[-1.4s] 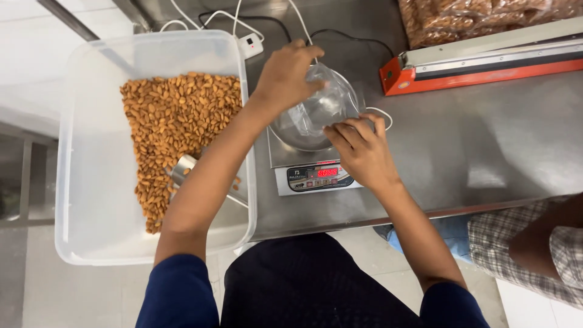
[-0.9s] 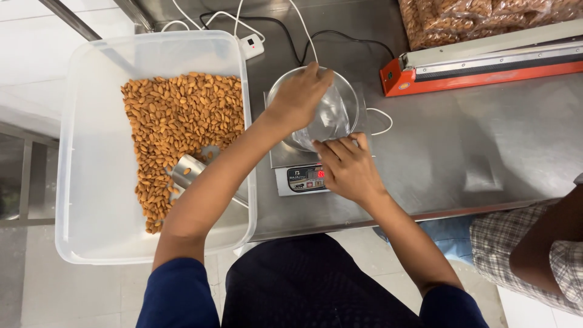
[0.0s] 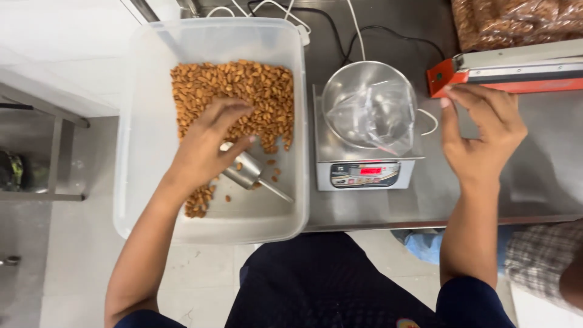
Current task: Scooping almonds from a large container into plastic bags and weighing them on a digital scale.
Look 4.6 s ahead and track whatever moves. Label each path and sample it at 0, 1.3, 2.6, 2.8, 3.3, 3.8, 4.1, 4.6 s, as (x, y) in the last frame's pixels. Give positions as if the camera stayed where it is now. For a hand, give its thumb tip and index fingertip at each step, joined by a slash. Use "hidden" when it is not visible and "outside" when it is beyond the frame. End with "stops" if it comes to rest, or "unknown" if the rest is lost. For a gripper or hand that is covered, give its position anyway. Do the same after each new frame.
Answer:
metal scoop: (242, 169) (269, 164) (231, 137) (230, 195) (209, 188) (243, 169) (237, 186) (207, 197)
left hand: (253, 141)/(251, 110) (126, 164)/(115, 153) (128, 168)/(117, 157) stops
right hand: (446, 102)/(451, 93) (277, 173)/(295, 173) (245, 130)/(248, 150) (235, 179)/(250, 202) (218, 168)/(225, 190) (247, 153)/(266, 172) (247, 176)/(265, 193) (213, 189)/(224, 207)

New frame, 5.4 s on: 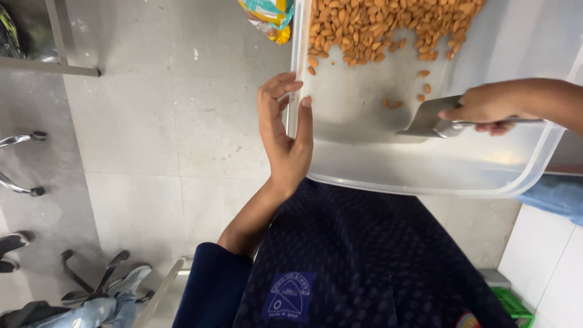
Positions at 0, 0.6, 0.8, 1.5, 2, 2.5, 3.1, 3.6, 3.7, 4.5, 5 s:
metal scoop: (434, 118) (335, 132) (331, 116) (430, 114) (473, 26) (435, 99) (439, 29) (447, 19) (452, 15) outside (509, 60)
scoopful of almonds: hidden hidden hidden hidden hidden hidden (443, 20) (449, 12) (455, 7) outside (508, 55)
left hand: (304, 101)/(299, 86) (299, 103)/(296, 87) (297, 106)/(295, 88) (291, 104)/(286, 87) (292, 108)/(287, 91) (285, 110)/(277, 93) (289, 115)/(282, 100) (289, 118)/(283, 104) (288, 118)/(283, 104) (287, 119)/(281, 107) (285, 119)/(274, 103)
right hand: (439, 112)/(479, 124) (365, 138)/(364, 156) (358, 123)/(353, 142) (449, 107)/(474, 115) (490, 48)/(499, 63) (425, 123)/(422, 129) (421, 56)/(414, 63) (429, 50)/(416, 62) (430, 54)/(417, 65) (470, 52)/(447, 65) (503, 133)/(486, 147)

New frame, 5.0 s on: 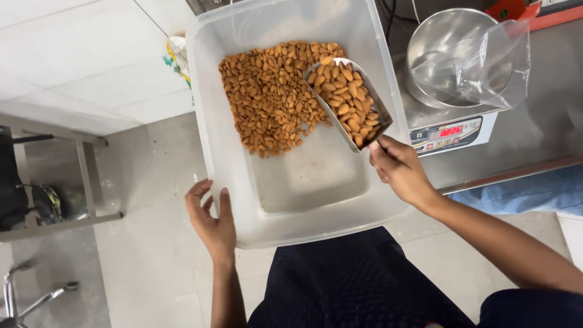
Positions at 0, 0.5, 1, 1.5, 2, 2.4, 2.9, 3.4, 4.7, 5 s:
clear plastic bag: (483, 66) (483, 66) (465, 62) (461, 60) (456, 78) (462, 67) (461, 67) (460, 66) (471, 71) (479, 73)
metal scoop: (348, 102) (476, 113) (540, 103) (535, 104) (533, 95) (533, 96) (539, 91) (534, 88) (566, 66) outside
scoopful of almonds: (345, 100) (470, 109) (530, 101) (527, 103) (525, 94) (525, 95) (529, 91) (525, 90) (481, 76) (464, 75)
left hand: (224, 193)/(211, 185) (272, 177)/(262, 166) (462, 92)/(493, 68) (457, 90)/(475, 72) (473, 83)/(456, 88) (472, 96)/(469, 88) (464, 100)/(485, 73) (447, 98)/(465, 77) (453, 98)/(466, 86) (466, 99)/(465, 93)
right hand: (374, 145)/(373, 158) (515, 166)/(520, 178) (574, 149)/(574, 166) (574, 142)/(581, 158) (569, 130)/(573, 146) (575, 128)/(579, 145) (578, 124)/outside (578, 122)/outside outside outside

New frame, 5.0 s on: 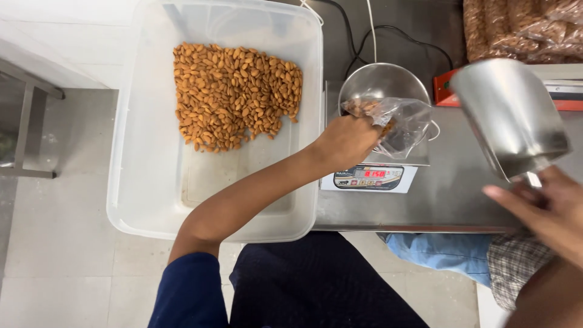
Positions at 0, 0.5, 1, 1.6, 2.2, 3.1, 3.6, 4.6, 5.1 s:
clear plastic bag: (394, 121) (391, 112) (394, 115) (395, 135) stops
metal scoop: (510, 118) (471, 53) (494, 52) (502, 102) (528, 224) (509, 181) (479, 177) (472, 177) (480, 171)
scoopful of almonds: (375, 118) (378, 120) (383, 123) (374, 137) stops
single almond: hidden hidden hidden hidden hidden hidden hidden (457, 170) (411, 56)
left hand: (370, 140)/(372, 135) (361, 112)/(365, 105) (364, 109)/(369, 106) (262, 117)/(258, 104) (368, 139)/(378, 137) (349, 117)/(349, 114) (354, 121)/(355, 119) (432, 183)/(431, 193) (390, 82)/(411, 58)
right hand: (500, 192)/(520, 190) (419, 115)/(447, 106) (430, 115)/(465, 103) (510, 171)/(449, 179) (514, 281)/(463, 239) (507, 228)/(478, 235) (478, 218)/(460, 226) (472, 220)/(453, 235) (478, 213)/(458, 227)

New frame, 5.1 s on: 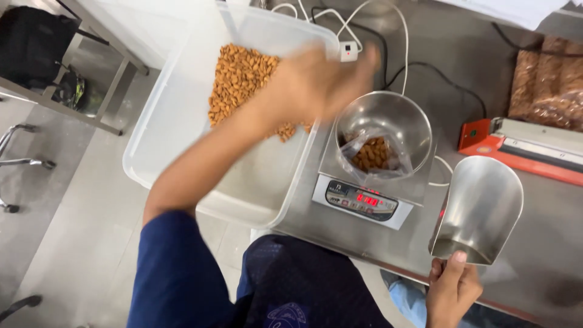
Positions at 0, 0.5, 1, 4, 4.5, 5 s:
metal scoop: (478, 210) (492, 229) (507, 220) hidden hidden (551, 291)
right hand: (462, 254)/(441, 266) (474, 264)/(457, 256) (477, 258)/(451, 267) unknown

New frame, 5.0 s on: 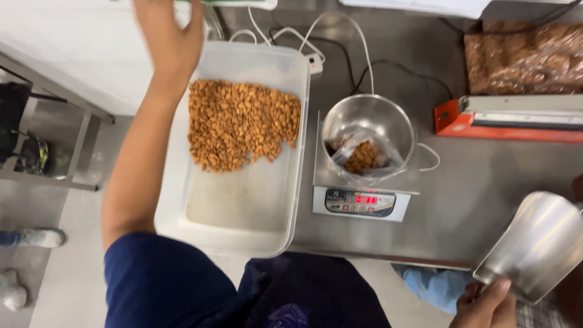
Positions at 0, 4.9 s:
metal scoop: (533, 246) (268, 124)
right hand: (506, 282)/(476, 289) (267, 147)/(268, 154)

